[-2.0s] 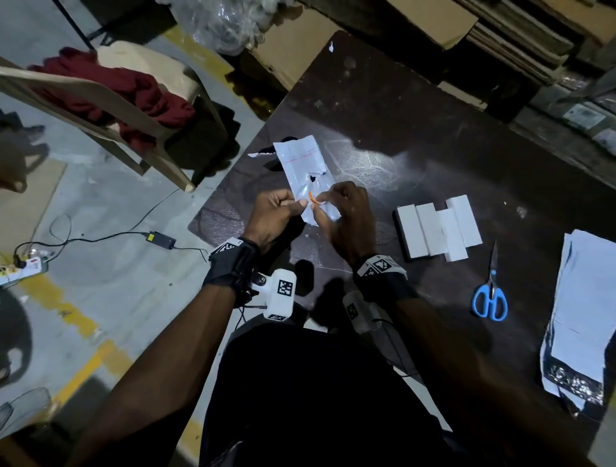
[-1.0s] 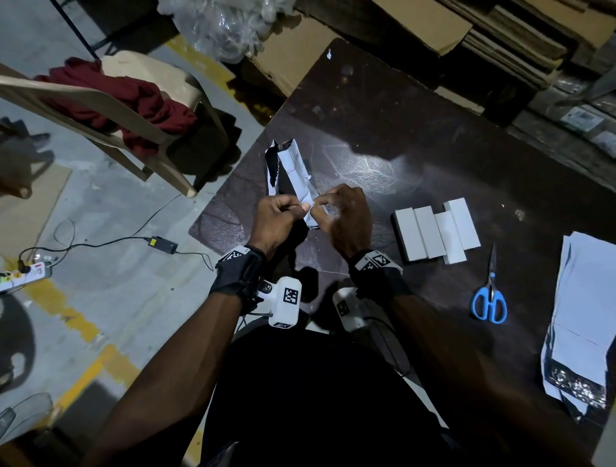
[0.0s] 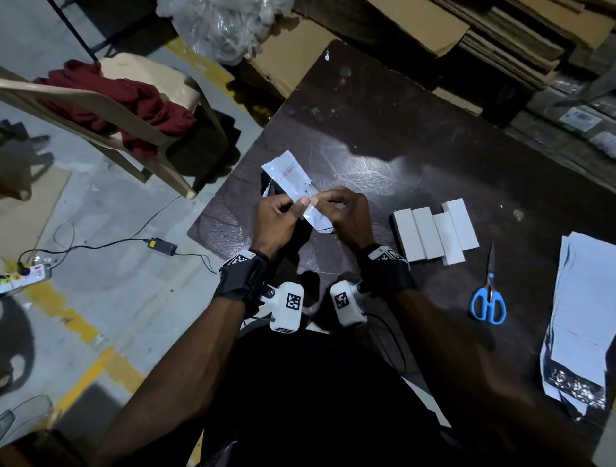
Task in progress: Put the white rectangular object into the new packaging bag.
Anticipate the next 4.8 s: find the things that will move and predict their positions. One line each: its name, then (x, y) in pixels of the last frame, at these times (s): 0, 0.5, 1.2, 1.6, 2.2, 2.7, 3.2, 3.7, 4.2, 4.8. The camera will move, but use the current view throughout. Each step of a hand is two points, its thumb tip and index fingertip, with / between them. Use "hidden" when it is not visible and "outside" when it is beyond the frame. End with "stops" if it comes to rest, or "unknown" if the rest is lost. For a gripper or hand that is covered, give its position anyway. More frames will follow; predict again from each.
torn white plastic mailer bag: (296, 189) (302, 196) (299, 192) (302, 200) (319, 194) (275, 203) (276, 211) (273, 212) (285, 166) (384, 113)
small orange and white label scrap: hidden hidden hidden hidden (319, 198) (367, 184) (346, 180) hidden hidden (336, 190)
left hand: (306, 201)/(298, 217) (308, 202)/(296, 221) (303, 204)/(294, 228) (300, 192)/(305, 207) (306, 206)/(308, 208) (256, 205)/(254, 213) (259, 230)/(261, 232) (250, 228)/(253, 229) (260, 180)/(267, 169) (312, 146)/(311, 138)
right hand: (315, 199)/(314, 202) (320, 200)/(320, 206) (325, 195)/(323, 202) (317, 207)/(316, 205) (320, 201)/(323, 205) (372, 189)/(372, 192) (351, 177)/(352, 190) (332, 191)/(336, 194) (313, 169)/(308, 188) (397, 122)/(407, 129)

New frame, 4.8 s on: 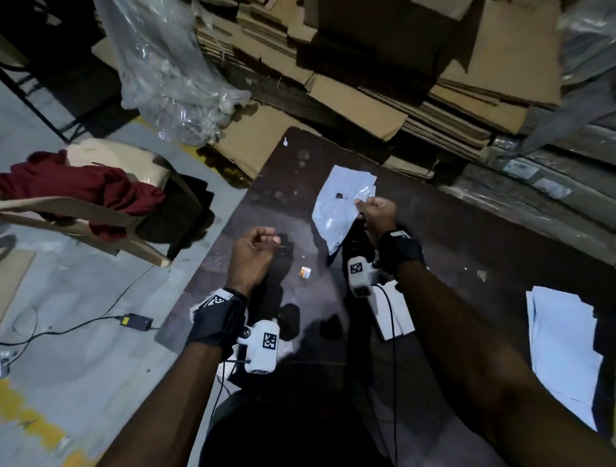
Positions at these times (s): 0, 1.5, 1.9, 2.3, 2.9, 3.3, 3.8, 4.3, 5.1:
torn white plastic mailer bag: (341, 204) (349, 215) stops
new white mailer bag with black flap: (566, 351) (566, 351) (559, 373) (559, 374) (585, 398) (579, 399) (576, 400) outside (513, 395)
left hand: (276, 241)/(274, 233) (525, 437)/(531, 433) (516, 427)/(529, 429) (506, 414)/(512, 411) (586, 466)/(575, 398) (567, 441)/(566, 413) (545, 424)/(538, 413) (529, 420)/(529, 411) (565, 424)/(558, 429)
right hand: (355, 204)/(365, 213) (567, 445)/(569, 437) (555, 441)/(565, 440) (574, 441)/(570, 439) (606, 448)/(592, 438) outside outside outside (553, 429)/(561, 429)

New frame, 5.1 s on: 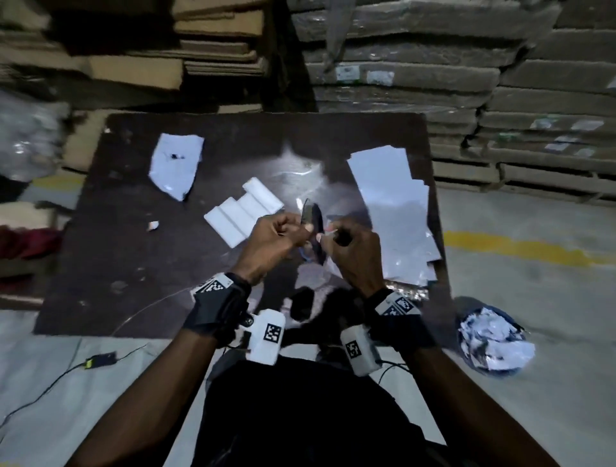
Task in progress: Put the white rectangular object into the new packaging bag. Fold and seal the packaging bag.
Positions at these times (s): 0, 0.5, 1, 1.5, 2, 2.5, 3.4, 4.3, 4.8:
new white mailer bag with black flap: (313, 234) (184, 275) (141, 262) (155, 262) (158, 270) (130, 265) (152, 254) (162, 257) (164, 258)
left hand: (311, 225)/(308, 231) (159, 233)/(155, 243) (97, 218)/(84, 220) (135, 231)/(123, 216) (132, 232)/(134, 227) (132, 226)/(118, 219) (202, 248)/(187, 238) (217, 258)/(212, 262) (213, 261)/(209, 265)
right hand: (319, 237)/(326, 234) (193, 240)/(177, 218) (139, 223)/(143, 224) (156, 215)/(157, 222) (139, 241)/(146, 230) (154, 235)/(158, 212) (215, 251)/(220, 255) (230, 251)/(244, 259) (225, 250)/(245, 260)

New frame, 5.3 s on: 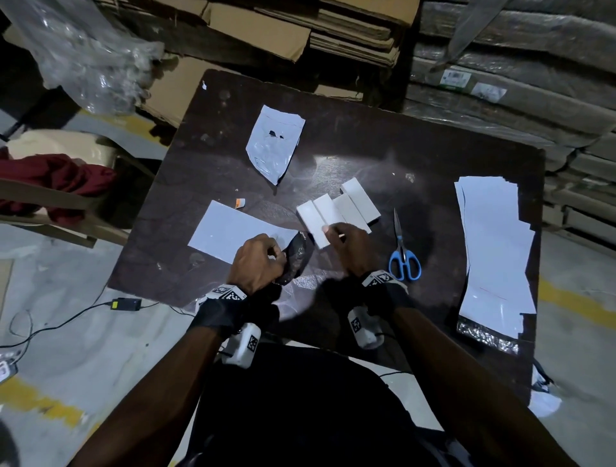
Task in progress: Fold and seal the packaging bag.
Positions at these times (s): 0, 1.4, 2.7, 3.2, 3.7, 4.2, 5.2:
new white mailer bag with black flap: (245, 238) (257, 269) (254, 269) (252, 266) (257, 266) (255, 265) (264, 264)
small white rectangular box: (313, 223) (329, 268) (323, 267) (313, 261) hidden hidden hidden
small white rectangular box: (330, 213) (330, 213) (330, 213) (330, 213) (333, 217) (330, 261) (316, 277)
left hand: (281, 256)/(279, 261) (307, 272)/(305, 279) (304, 277)/(302, 283) (301, 274)/(301, 275) (303, 281)/(293, 284) (298, 281)/(294, 282) (288, 273)/(292, 256)
right hand: (325, 228)/(330, 241) (343, 286)/(346, 266) (331, 289)/(330, 264) (326, 274)/(324, 264) (338, 240)/(353, 228) (344, 289)/(351, 272) (325, 284)/(332, 263)

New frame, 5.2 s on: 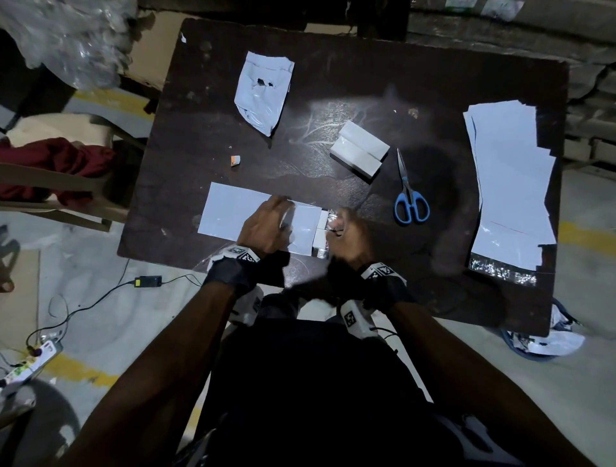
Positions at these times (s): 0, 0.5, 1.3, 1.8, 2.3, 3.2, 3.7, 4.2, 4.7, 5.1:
new white mailer bag with black flap: (265, 218) (260, 215) (313, 207) (349, 148) (353, 146) (355, 135) (361, 137) (348, 137) (356, 126) (359, 124)
small white rectangular box: (321, 229) (314, 236) (344, 184) (392, 97) (390, 98) hidden hidden hidden hidden hidden
left hand: (290, 225)/(292, 208) (297, 228)/(302, 195) (325, 183)/(323, 171) (319, 117)/(318, 108) (329, 111)/(327, 109) (339, 131)/(334, 112) (349, 143)/(350, 143) (336, 132)/(334, 139) (337, 135)/(337, 136) (337, 145)/(338, 142)
right hand: (330, 233)/(335, 212) (323, 231)/(335, 195) (338, 197)/(341, 196) (394, 117)/(406, 108) (404, 109)/(410, 113) (379, 140)/(380, 139) (367, 162)/(372, 157) (354, 147)/(364, 169) (367, 141)/(375, 153) (364, 153)/(367, 154)

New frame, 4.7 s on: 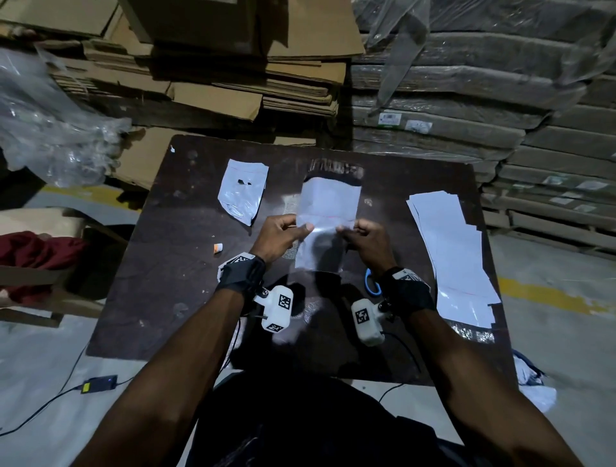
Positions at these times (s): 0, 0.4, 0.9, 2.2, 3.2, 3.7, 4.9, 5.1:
new white mailer bag with black flap: (326, 219) (328, 216) (319, 260) (271, 289) (255, 293) (257, 295) stops
small white rectangular box: hidden hidden hidden (324, 242) (330, 285) (334, 287) (325, 284) (313, 283)
left hand: (311, 226)/(311, 226) (312, 234)/(313, 230) (307, 264)/(292, 269) (280, 311)/(261, 279) (314, 307)/(292, 294) (303, 302)/(303, 303) (297, 299)/(282, 279) (291, 306)/(268, 279)
right hand: (337, 229)/(344, 239) (335, 239)/(337, 239) (337, 264)/(342, 272) (334, 260)/(343, 247) (343, 299)/(347, 282) (353, 299)/(349, 281) (327, 296)/(336, 286) (316, 296)/(321, 278)

